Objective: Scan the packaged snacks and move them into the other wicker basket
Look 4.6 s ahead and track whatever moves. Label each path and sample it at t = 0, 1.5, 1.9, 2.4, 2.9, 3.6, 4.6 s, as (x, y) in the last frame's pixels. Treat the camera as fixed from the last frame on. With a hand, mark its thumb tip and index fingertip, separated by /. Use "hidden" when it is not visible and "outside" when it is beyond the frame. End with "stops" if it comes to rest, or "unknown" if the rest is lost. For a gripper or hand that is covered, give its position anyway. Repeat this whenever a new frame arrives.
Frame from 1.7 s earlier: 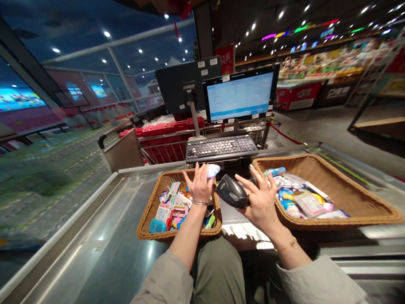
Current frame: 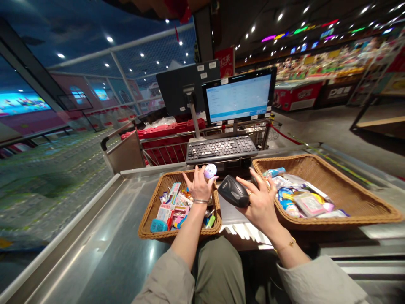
black handheld barcode scanner: (233, 192) (232, 193) (234, 192) (238, 190) (270, 180) (316, 181) (290, 179)
white and purple candy egg: (210, 171) (209, 171) (209, 171) (212, 172) (230, 172) hidden hidden
left hand: (213, 175)/(204, 167) (214, 175)/(203, 168) (214, 174)/(203, 168) (217, 176)/(205, 168) (230, 177)/(226, 165) (270, 175)/(274, 163) (217, 184)/(215, 172)
right hand: (237, 197)/(237, 194) (240, 198)/(235, 193) (238, 198)/(235, 194) (246, 197)/(244, 194) (268, 189)/(274, 179) (305, 186)/(322, 177) (284, 185)/(293, 177)

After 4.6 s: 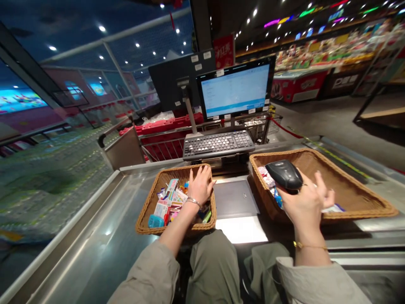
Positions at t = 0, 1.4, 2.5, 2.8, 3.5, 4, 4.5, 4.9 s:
black handheld barcode scanner: (284, 175) (269, 178) (241, 181) (234, 184) (232, 186) (233, 187) (245, 182) (303, 169)
teal and pink flat snack packet: (170, 190) (184, 187) (208, 170) (214, 171) (216, 170) (217, 169) (229, 166) (261, 169)
left hand: (213, 181)/(211, 168) (179, 195)/(178, 188) (198, 180)/(201, 172) (206, 179)/(207, 171) (208, 179)/(210, 171) (209, 179)/(211, 170) (218, 176)/(221, 167) (244, 175)/(247, 167)
right hand: (278, 181)/(288, 173) (264, 183)/(273, 173) (245, 189)/(246, 182) (239, 192)/(237, 187) (237, 194)/(235, 187) (238, 194)/(236, 188) (248, 190)/(248, 181) (295, 178)/(305, 167)

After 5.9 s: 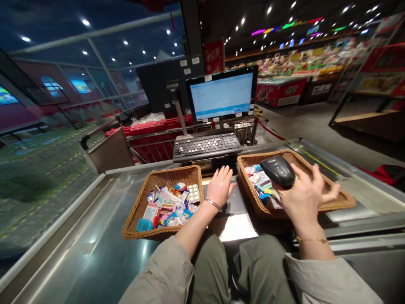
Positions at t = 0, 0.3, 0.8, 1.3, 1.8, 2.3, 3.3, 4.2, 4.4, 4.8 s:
black handheld barcode scanner: (278, 171) (262, 171) (240, 173) (234, 177) (232, 177) (232, 179) (232, 181) (229, 184) stops
white and red chocolate pack: (151, 213) (151, 213) (152, 213) (154, 213) (162, 205) (162, 204) (197, 175) (204, 171) stops
left hand: (234, 183)/(232, 171) (201, 186)/(202, 174) (162, 200)/(163, 189) (162, 215)/(153, 206) (168, 216)/(161, 197) (166, 216)/(158, 204) (198, 186)/(193, 171) (205, 180)/(199, 166) stops
right hand: (277, 178)/(282, 172) (267, 180)/(266, 174) (240, 180)/(245, 177) (232, 183)/(238, 179) (232, 184)/(237, 181) (234, 185)/(236, 185) (234, 188)/(237, 186) (232, 191)/(234, 188) stops

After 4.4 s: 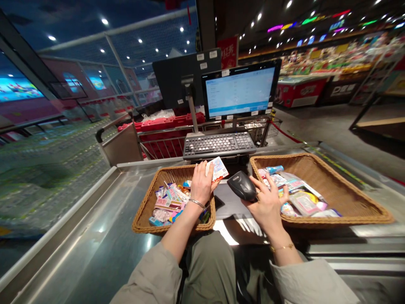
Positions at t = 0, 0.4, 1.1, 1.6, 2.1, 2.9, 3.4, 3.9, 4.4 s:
black handheld barcode scanner: (242, 186) (242, 186) (244, 186) (246, 186) (263, 183) (307, 183) (317, 186) (300, 185) (265, 185)
white and red chocolate pack: (218, 169) (219, 168) (221, 166) (222, 166) (231, 165) (264, 168) (288, 174) (275, 179) hidden
left hand: (217, 178)/(212, 164) (218, 178)/(213, 164) (220, 177)/(215, 162) (221, 176)/(215, 162) (229, 176)/(224, 160) (256, 180)/(258, 162) (275, 180)/(276, 166) (239, 190)/(236, 174) (179, 203)/(180, 188)
right hand: (245, 193)/(247, 190) (245, 193)/(247, 189) (249, 194)/(249, 192) (249, 193)/(249, 190) (261, 190)/(266, 185) (295, 189)/(312, 183) (301, 191)/(319, 190) (289, 191)/(301, 189) (258, 192)/(267, 189)

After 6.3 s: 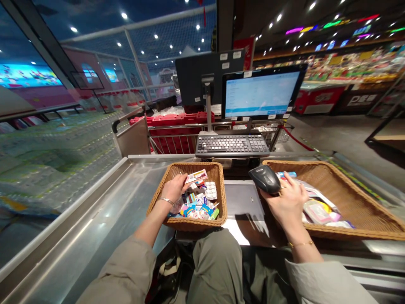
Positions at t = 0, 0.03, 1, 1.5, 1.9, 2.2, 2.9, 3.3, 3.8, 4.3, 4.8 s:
black handheld barcode scanner: (265, 179) (264, 179) (273, 174) (268, 175) (268, 178) (268, 178) (269, 179) (270, 179) (283, 179) (316, 183) (344, 190)
pink snack packet with brown stripe: (196, 177) (197, 176) (253, 167) (257, 165) (260, 165) (261, 165) (261, 164) (262, 164) (272, 163) (298, 167) (317, 179)
left hand: (188, 184)/(188, 176) (190, 183)/(190, 175) (239, 175)/(240, 164) (243, 173)/(244, 164) (245, 173)/(246, 163) (246, 172)/(247, 163) (244, 172)/(247, 162) (245, 172)/(247, 162) (252, 171)/(254, 161) (272, 173)/(274, 165) (286, 178)/(290, 172)
right hand: (264, 187)/(268, 183) (264, 187)/(268, 183) (276, 182)/(277, 177) (271, 185)/(271, 178) (271, 186)/(270, 180) (271, 187)/(270, 180) (271, 187)/(270, 180) (272, 188)/(271, 183) (284, 187)/(286, 184) (312, 192)/(316, 189) (337, 196)/(341, 198)

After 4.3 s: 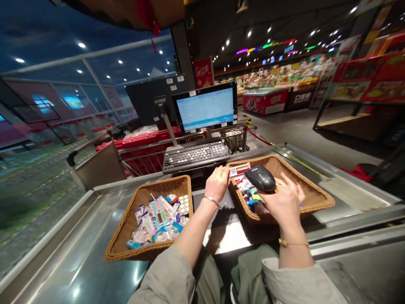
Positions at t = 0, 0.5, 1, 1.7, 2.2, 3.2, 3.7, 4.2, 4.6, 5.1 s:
black handheld barcode scanner: (260, 178) (281, 179) (287, 180) (250, 180) (236, 181) (232, 182) (232, 182) (228, 182) (224, 186) (222, 187)
pink snack packet with brown stripe: (240, 169) (255, 175) (261, 180) hidden hidden hidden hidden hidden hidden hidden
teal snack packet with dark stripe: (156, 213) (156, 213) (156, 213) (156, 213) (156, 213) (165, 202) (176, 184) (201, 179) (208, 178) (209, 178)
left hand: (229, 176)/(229, 169) (242, 178)/(245, 172) (252, 185)/(250, 173) (193, 198)/(194, 186) (152, 213)/(162, 202) (156, 205)/(160, 196) (169, 193)/(167, 183) (196, 187)/(193, 178) (202, 185)/(201, 176) (203, 185)/(202, 176)
right hand: (258, 187)/(262, 183) (277, 186)/(282, 186) (282, 186)/(288, 189) (247, 186)/(253, 184) (233, 187)/(240, 184) (230, 187)/(236, 187) (229, 187)/(236, 187) (227, 190)/(230, 186) (226, 194)/(227, 188) (225, 195)/(225, 191)

